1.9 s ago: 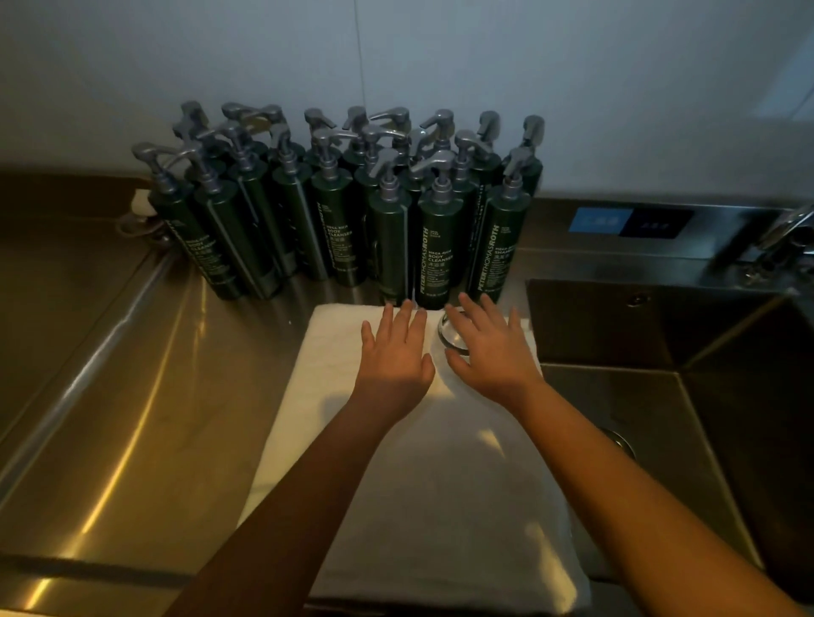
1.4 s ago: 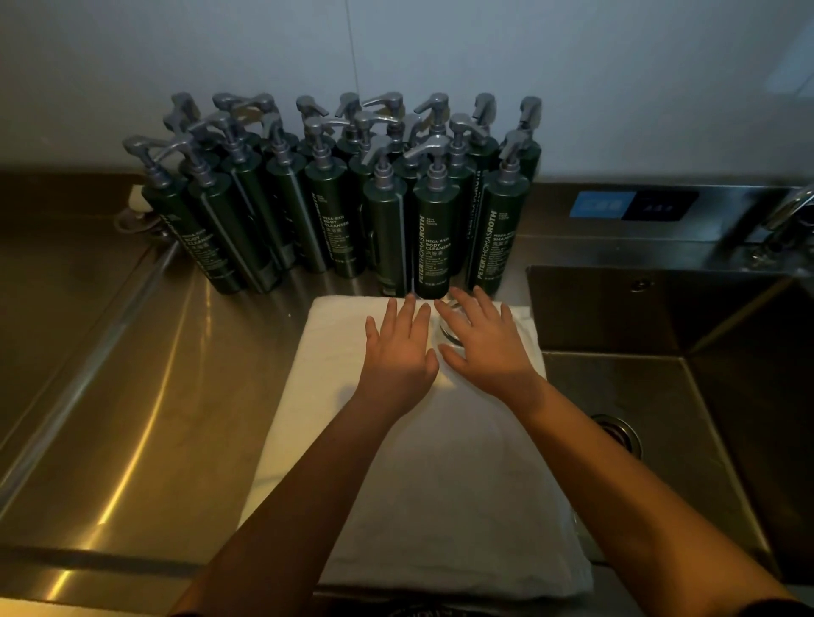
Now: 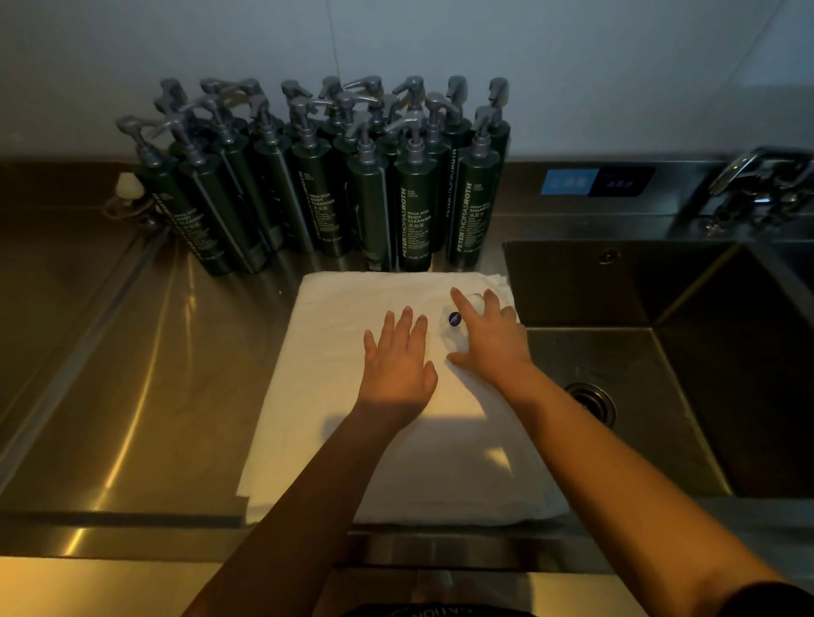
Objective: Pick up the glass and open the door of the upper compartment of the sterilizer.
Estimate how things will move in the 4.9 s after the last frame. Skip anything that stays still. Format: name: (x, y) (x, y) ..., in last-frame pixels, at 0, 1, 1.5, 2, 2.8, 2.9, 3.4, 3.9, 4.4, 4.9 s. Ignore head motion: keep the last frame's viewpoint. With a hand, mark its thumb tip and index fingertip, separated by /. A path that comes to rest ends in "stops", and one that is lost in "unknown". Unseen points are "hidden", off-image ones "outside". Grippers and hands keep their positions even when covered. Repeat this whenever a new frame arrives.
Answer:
clear glass tumbler with blue sticker: (463, 321) (459, 282) (442, 267) (449, 264) (430, 280) (427, 281) (371, 276) (169, 281) outside hidden
left hand: (430, 352)/(421, 305) (413, 289)/(447, 307) (404, 280)/(434, 284) (418, 259)/(439, 269) (388, 261)/(435, 275) (381, 263)/(429, 276) (330, 276)/(376, 282) (135, 295)/(208, 292) outside unknown
right hand: (447, 348)/(456, 283) (432, 300)/(480, 227) (421, 299)/(466, 223) (429, 305)/(461, 225) (425, 312)/(440, 234) (423, 312)/(435, 233) (371, 312)/(379, 229) (195, 322)/(183, 224) outside unknown

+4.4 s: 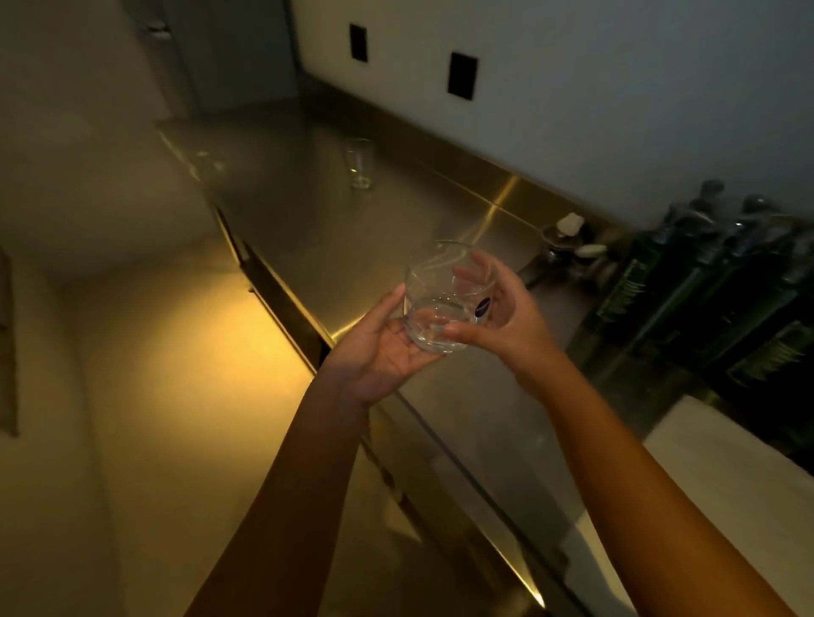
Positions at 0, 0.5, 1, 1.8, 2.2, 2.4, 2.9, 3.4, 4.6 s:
clear glass tumbler with blue sticker: (448, 299) (141, 275) (28, 214) (87, 125) (27, 78) (15, 76) (24, 51) (31, 37) (7, 30)
left hand: (411, 291)/(443, 303) (86, 276)/(159, 283) outside/(49, 235) (54, 119)/(99, 144) outside/(41, 98) outside/(28, 95) (2, 43)/(33, 64) (5, 19)/(45, 53) outside/(20, 43)
right hand: (441, 331)/(466, 252) (117, 305)/(145, 231) (17, 228)/(23, 179) (78, 128)/(86, 99) (16, 81)/(24, 54) (4, 77)/(12, 54) (17, 51)/(22, 33) (29, 42)/(35, 28) outside/(11, 16)

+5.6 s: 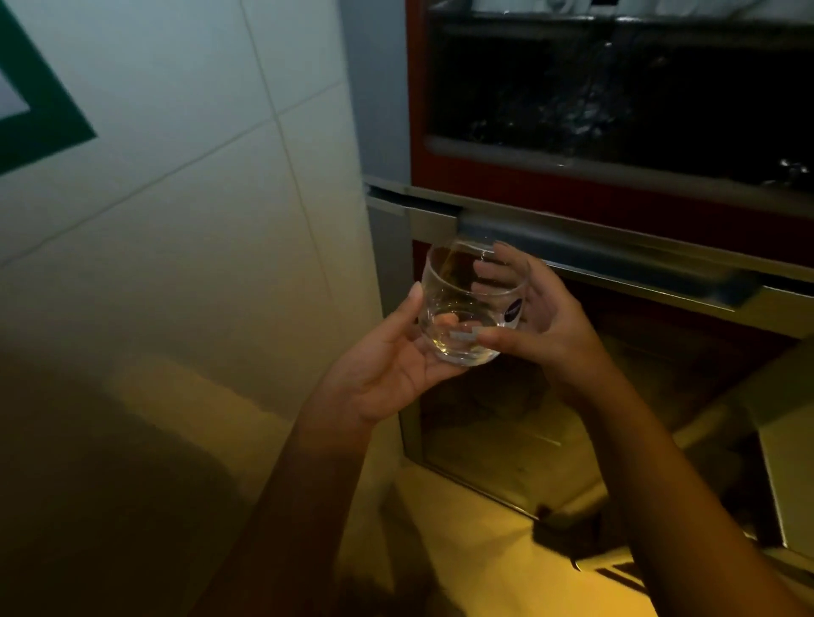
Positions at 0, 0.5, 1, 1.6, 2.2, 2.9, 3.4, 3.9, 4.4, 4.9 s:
clear glass tumbler with blue sticker: (472, 303) (520, 294) (521, 271) (498, 252) (478, 274) (467, 274) (468, 291) (475, 311) (546, 278) (479, 268)
left hand: (426, 289)/(462, 301) (472, 262)/(528, 284) (471, 236)/(532, 260) (448, 224)/(505, 245) (435, 256)/(500, 262) (446, 231)/(494, 283) (449, 227)/(511, 299) (462, 252)/(516, 311) (453, 252)/(509, 311) (435, 232)/(512, 267)
right hand: (475, 340)/(489, 246) (496, 324)/(567, 237) (491, 305)/(573, 212) (467, 298)/(547, 194) (466, 313)/(536, 225) (440, 349)/(539, 206) (490, 338)/(485, 227) (482, 347)/(455, 262) (485, 327)/(587, 224) (436, 307)/(503, 207)

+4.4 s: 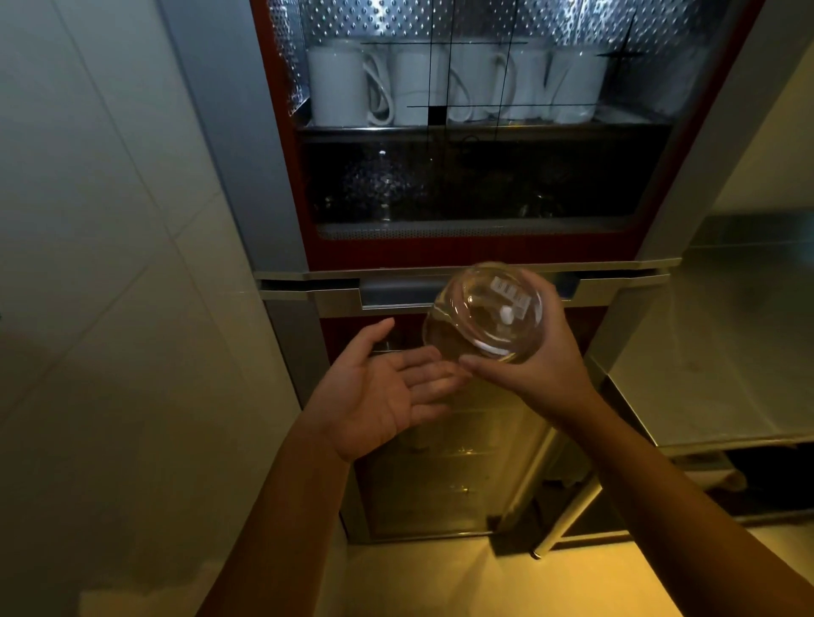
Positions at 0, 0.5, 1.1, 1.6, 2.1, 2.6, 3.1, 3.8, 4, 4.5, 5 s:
clear glass tumbler with blue sticker: (485, 318) (433, 326) (401, 304) (335, 304) (309, 319) (315, 329) (326, 328) (366, 343) (381, 364) (340, 482) outside
upper sterilizer door with red-framed window: (472, 120) (472, 120) (472, 120) (472, 120) (472, 120) (470, 116) (470, 120) (483, 143) (494, 149) (539, 149) (712, 270)
left hand: (396, 319)/(447, 352) (381, 307)/(450, 317) (362, 293)/(426, 300) (284, 292)/(362, 307) (245, 310)/(344, 329) (254, 318)/(351, 341) (262, 316)/(360, 341) (298, 341)/(392, 351) (319, 364)/(406, 362) (259, 579)/(381, 451) unknown
right hand: (455, 371)/(495, 272) (424, 369)/(438, 275) (427, 287)/(416, 261) (451, 258)/(424, 274) (434, 231)/(408, 265) (429, 239)/(409, 259) (427, 240)/(411, 262) (441, 268)/(399, 292) (458, 279)/(408, 298) (475, 317)/(425, 326) (372, 439)/(345, 440)

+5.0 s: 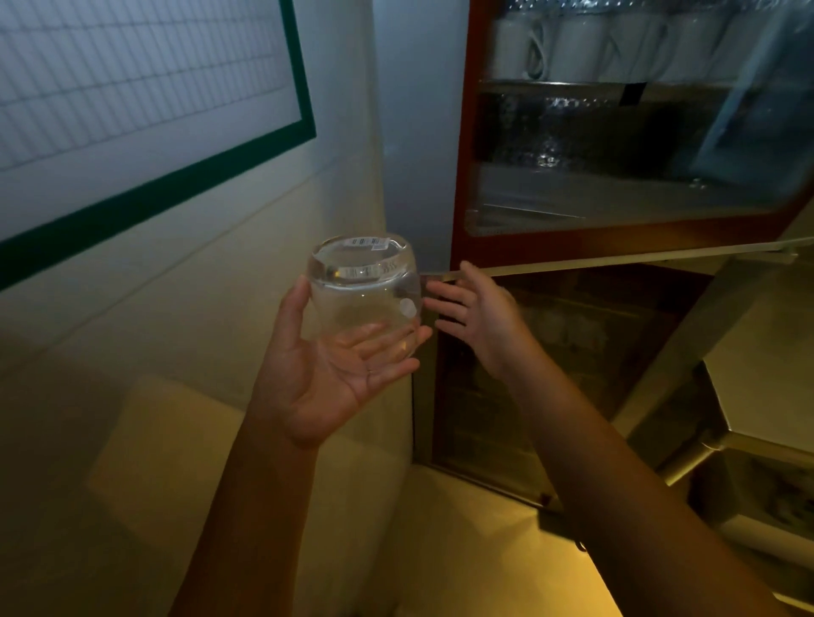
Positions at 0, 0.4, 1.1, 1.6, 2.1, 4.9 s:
clear glass tumbler with blue sticker: (365, 303) (327, 310) (295, 283) (288, 270) (291, 250) outside
upper sterilizer door with red-framed window: (636, 102) (651, 91) (660, 34) outside outside hidden
left hand: (318, 282)/(396, 312) (259, 285)/(368, 310) (205, 244)/(349, 267) (197, 224)/(349, 261) (178, 191)/(350, 233) outside
right hand: (460, 263)/(443, 271) (400, 283)/(387, 266) (399, 238)/(380, 202) (387, 181)/(408, 172) (399, 169)/(432, 154) outside

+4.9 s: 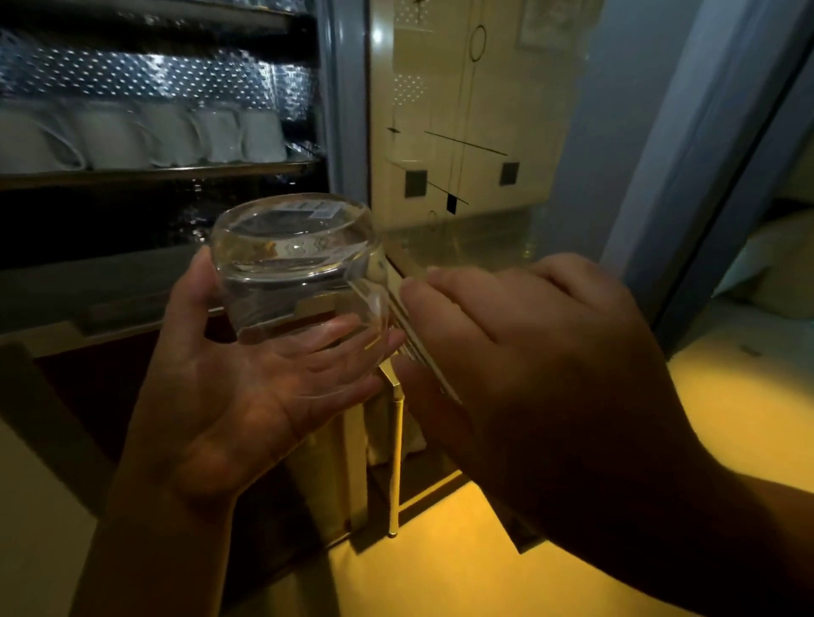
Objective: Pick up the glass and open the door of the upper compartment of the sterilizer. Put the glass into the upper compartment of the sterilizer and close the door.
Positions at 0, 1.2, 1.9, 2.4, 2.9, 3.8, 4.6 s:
clear glass tumbler with blue sticker: (303, 286) (382, 278) (189, 221) (137, 178) (107, 135) outside outside
left hand: (226, 252)/(279, 274) (341, 235)/(409, 303) (112, 175)/(229, 207) (68, 138)/(171, 165) (37, 87)/(149, 140) outside/(117, 4) outside
right hand: (390, 321)/(411, 298) (424, 316)/(451, 205) (230, 245)/(223, 151) (156, 190)/(165, 115) (114, 136)/(120, 73) outside outside

